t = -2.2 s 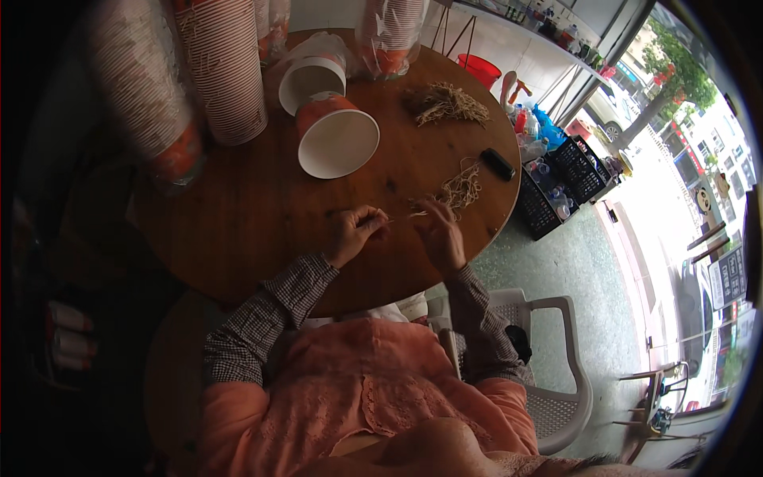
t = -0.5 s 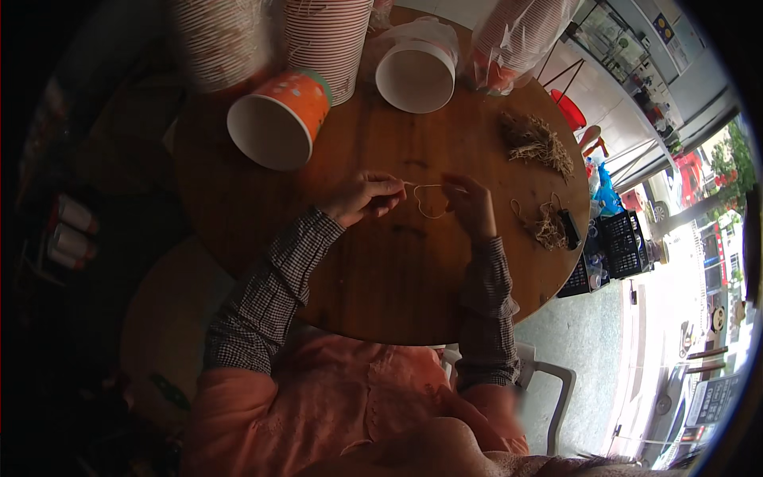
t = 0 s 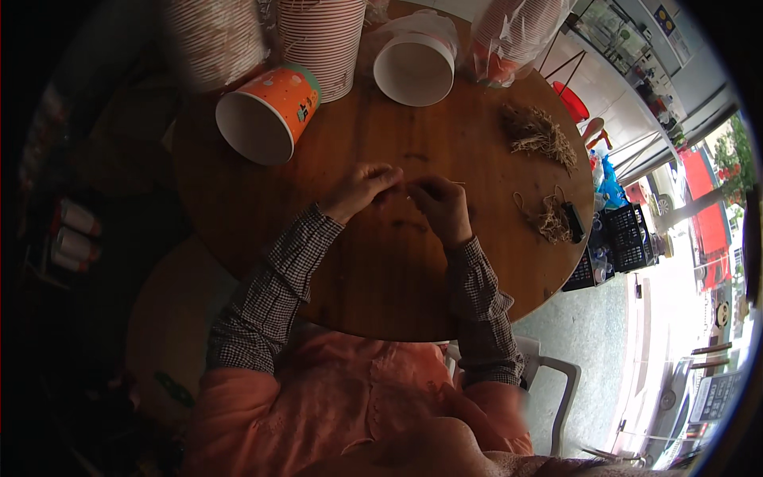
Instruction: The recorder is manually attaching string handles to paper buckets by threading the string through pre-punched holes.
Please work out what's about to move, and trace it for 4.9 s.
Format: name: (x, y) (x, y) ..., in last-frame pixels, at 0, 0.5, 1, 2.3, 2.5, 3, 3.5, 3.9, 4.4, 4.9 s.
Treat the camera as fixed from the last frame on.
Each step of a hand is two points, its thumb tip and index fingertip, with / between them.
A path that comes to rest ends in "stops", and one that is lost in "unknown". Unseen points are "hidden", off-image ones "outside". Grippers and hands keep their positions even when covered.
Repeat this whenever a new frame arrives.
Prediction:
orange printed paper bucket: (269, 113) (269, 113) (269, 113) (399, 127) (392, 130) (401, 125) (403, 127) (402, 126) (398, 125) (383, 118)
piece of tan string: (408, 188) (457, 183) (457, 183) (455, 181) (454, 182) (452, 182) (454, 180) (454, 181) (454, 181) (438, 178)
left hand: (400, 166)/(401, 189) (403, 173)/(393, 184) (405, 178)/(402, 175) (369, 158)/(370, 148) (369, 157)/(372, 151) (368, 151)/(373, 145) (382, 168)/(387, 158) (382, 169)/(386, 156) (388, 172)/(389, 169) (401, 166)/(403, 161)
right hand: (412, 187)/(410, 184) (410, 188)/(412, 184) (413, 184)/(413, 186) (407, 180)/(407, 175) (405, 180)/(407, 174) (395, 179)/(398, 173) (402, 171)/(406, 167) (400, 171)/(405, 168) (399, 175)/(406, 166) (392, 178)/(398, 157)

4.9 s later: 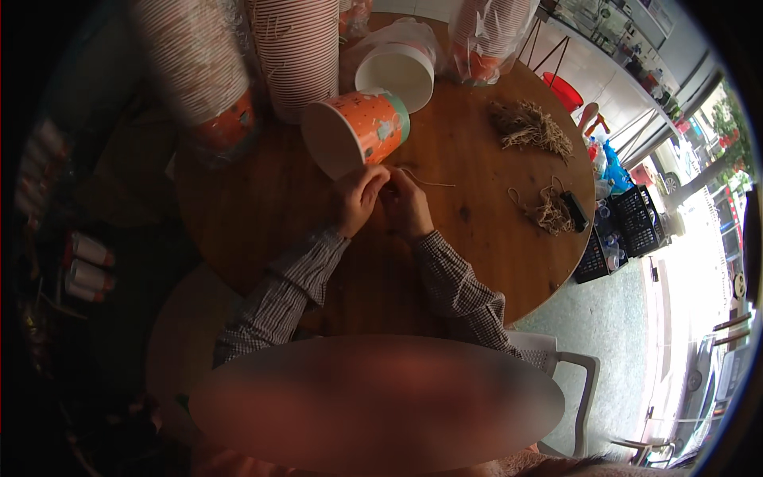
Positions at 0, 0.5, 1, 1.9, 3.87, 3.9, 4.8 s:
piece of tan string: (426, 182) (405, 174) (412, 196) (407, 175) (410, 206) (410, 207) (405, 177)
left hand: (387, 175)/(389, 170) (391, 164)/(393, 160) (391, 166)/(394, 169) (395, 171)/(396, 169) (399, 173)/(404, 176) (400, 173)/(405, 175) (395, 173)/(395, 165)
right hand: (381, 188)/(385, 167) (413, 184)/(412, 180) (423, 175)/(425, 164) (423, 183)/(424, 173) (415, 184)/(419, 174) (416, 184)/(419, 174) (417, 178)/(413, 178)

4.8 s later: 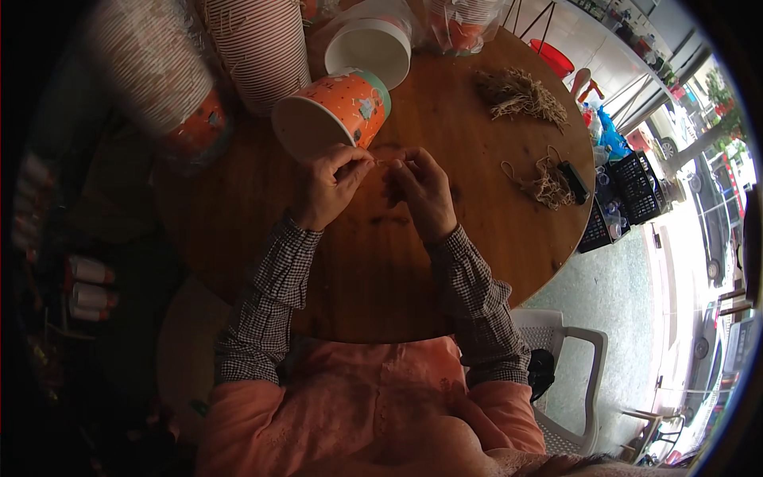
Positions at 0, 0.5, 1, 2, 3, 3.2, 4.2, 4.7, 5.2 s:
orange printed paper bucket: (333, 114) (335, 115) (329, 113) (338, 118) (359, 215) (371, 229) (352, 217) (363, 211) (370, 248)
piece of tan string: (383, 162) (382, 167) (383, 165) (394, 171) (334, 175) (369, 157) (339, 113) (359, 127) (422, 375)
left hand: (371, 159)/(370, 151) (375, 173)/(378, 169) (378, 169)/(380, 166) (382, 173)/(380, 174) (332, 162)/(334, 148) (330, 194)/(337, 185) (339, 158)/(333, 158) (335, 158)/(333, 137) (415, 386)/(438, 366)
right hand: (396, 161)/(393, 161) (399, 163)/(397, 159) (400, 164)/(396, 159) (407, 161)/(408, 164) (354, 116)/(345, 99) (441, 37)/(426, 28) outside (513, 29)/(475, 8) (465, 372)/(455, 371)

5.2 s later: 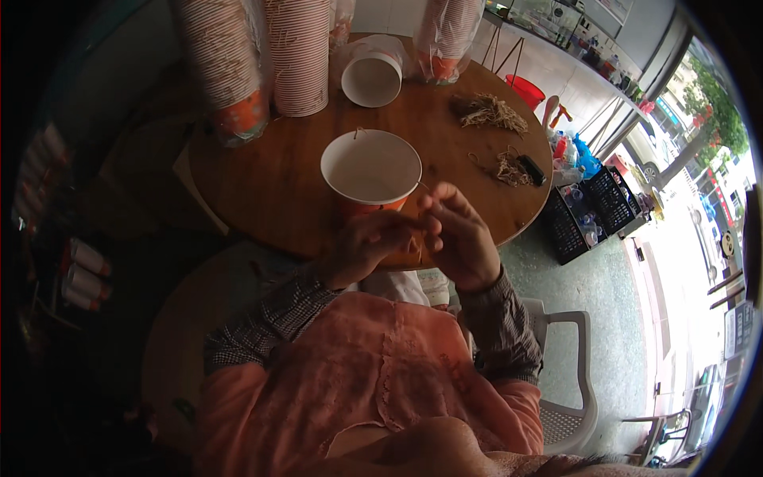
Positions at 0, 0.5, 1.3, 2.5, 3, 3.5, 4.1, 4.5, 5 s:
piece of tan string: (415, 215) (396, 197) (416, 229) (416, 210) (408, 176) (409, 174) (387, 185) (376, 175) (382, 171)
left hand: (411, 231)/(426, 223) (397, 283)/(401, 285) (366, 261)/(365, 268) (387, 223)/(391, 207) (380, 201)/(385, 188) (379, 201)/(383, 190) (379, 193)/(373, 191) (372, 170)/(371, 164) (372, 180)/(374, 159)
right hand: (443, 200)/(435, 195) (423, 251)/(422, 245) (394, 272)/(394, 266) (400, 231)/(398, 233) (393, 206)/(394, 202) (386, 204)/(391, 200) (391, 170)/(391, 166) (383, 185)/(381, 177) (387, 174)/(391, 166)

